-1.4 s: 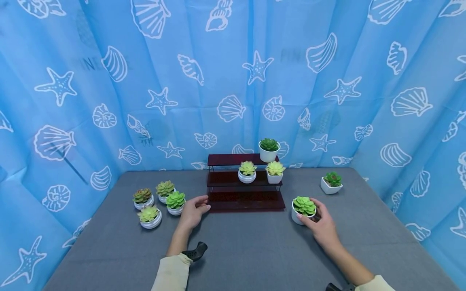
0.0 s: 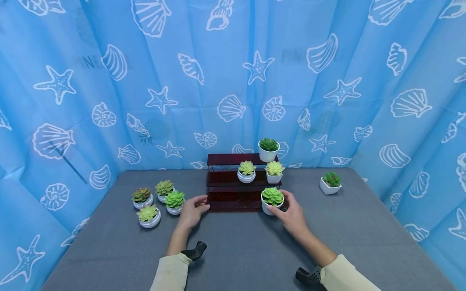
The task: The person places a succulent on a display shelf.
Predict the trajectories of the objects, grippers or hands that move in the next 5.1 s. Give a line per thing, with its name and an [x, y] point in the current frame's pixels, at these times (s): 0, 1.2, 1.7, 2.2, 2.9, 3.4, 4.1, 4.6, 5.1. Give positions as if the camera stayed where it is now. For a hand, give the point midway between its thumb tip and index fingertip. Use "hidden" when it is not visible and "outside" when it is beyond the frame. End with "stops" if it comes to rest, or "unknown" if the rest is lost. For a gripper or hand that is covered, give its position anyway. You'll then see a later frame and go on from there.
light green succulent in tall round white pot: [272, 200] [256, 196] [250, 196] [248, 194] stops
right hand: [278, 198] [262, 194] [257, 194] [256, 194] [256, 194] [255, 194] [257, 194] [262, 195] [282, 192]

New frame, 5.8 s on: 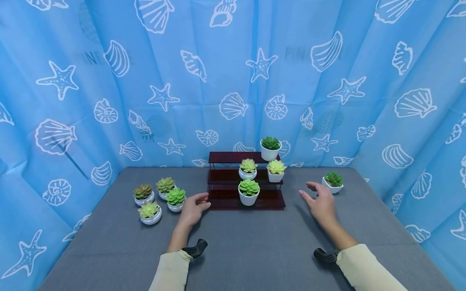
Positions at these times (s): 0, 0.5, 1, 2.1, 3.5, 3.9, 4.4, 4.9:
dark green succulent in square white pot: [333, 183] [333, 183] [333, 183] [332, 182] [311, 190] [300, 194] [291, 194] [281, 194]
right hand: [308, 188] [327, 188] [342, 188] [344, 186] [322, 194] [311, 197] [301, 197] [292, 194]

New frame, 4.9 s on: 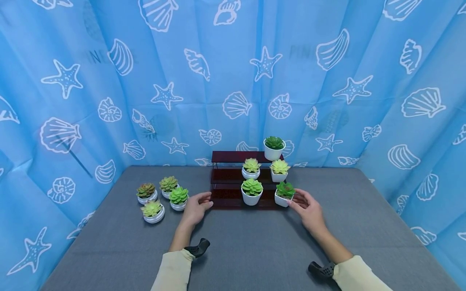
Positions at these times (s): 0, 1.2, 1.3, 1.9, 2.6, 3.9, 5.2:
left hand: [216, 198] [216, 198] [216, 198] [216, 198] [216, 198] [214, 194] [188, 198]
right hand: [295, 195] [291, 192] [290, 192] stops

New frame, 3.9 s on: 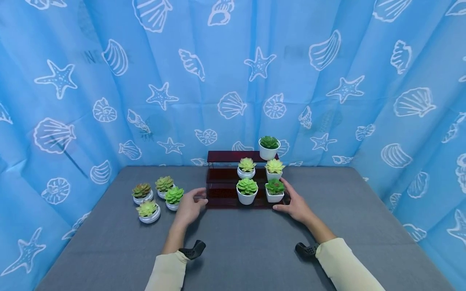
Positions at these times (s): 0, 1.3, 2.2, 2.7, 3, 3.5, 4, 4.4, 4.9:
pale yellow-green succulent in low round white pot: [149, 212] [149, 212] [149, 212] [149, 212] [148, 211] [149, 211] [149, 213] [153, 220] [168, 217]
left hand: [210, 194] [184, 197] [153, 203] [152, 208] [151, 208] [151, 210] [151, 215] [156, 222] [172, 219]

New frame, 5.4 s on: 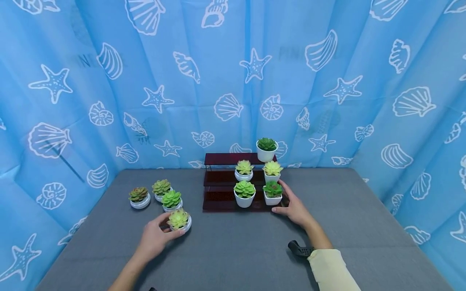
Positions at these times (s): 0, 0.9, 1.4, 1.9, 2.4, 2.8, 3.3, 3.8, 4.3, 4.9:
pale yellow-green succulent in low round white pot: [179, 221] [196, 207] [205, 204] [211, 201] [214, 197] stops
left hand: [184, 220] [200, 208] [209, 205] [214, 200] [216, 198] [216, 197] [215, 197] [211, 199] [198, 203] [178, 203]

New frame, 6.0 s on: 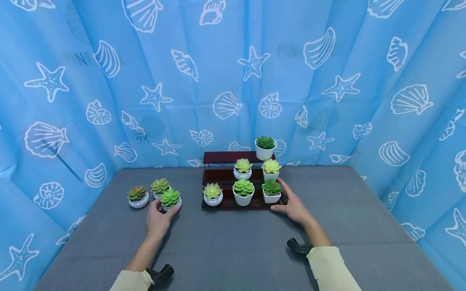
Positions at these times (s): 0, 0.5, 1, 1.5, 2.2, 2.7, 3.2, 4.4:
bright green succulent in low round white pot: [170, 200] [171, 199] [173, 195] [181, 187] [192, 176] [200, 171] [205, 170] [214, 170]
left hand: [174, 203] [175, 201] [176, 197] [184, 188] [196, 176] [203, 171] [205, 171] [208, 176]

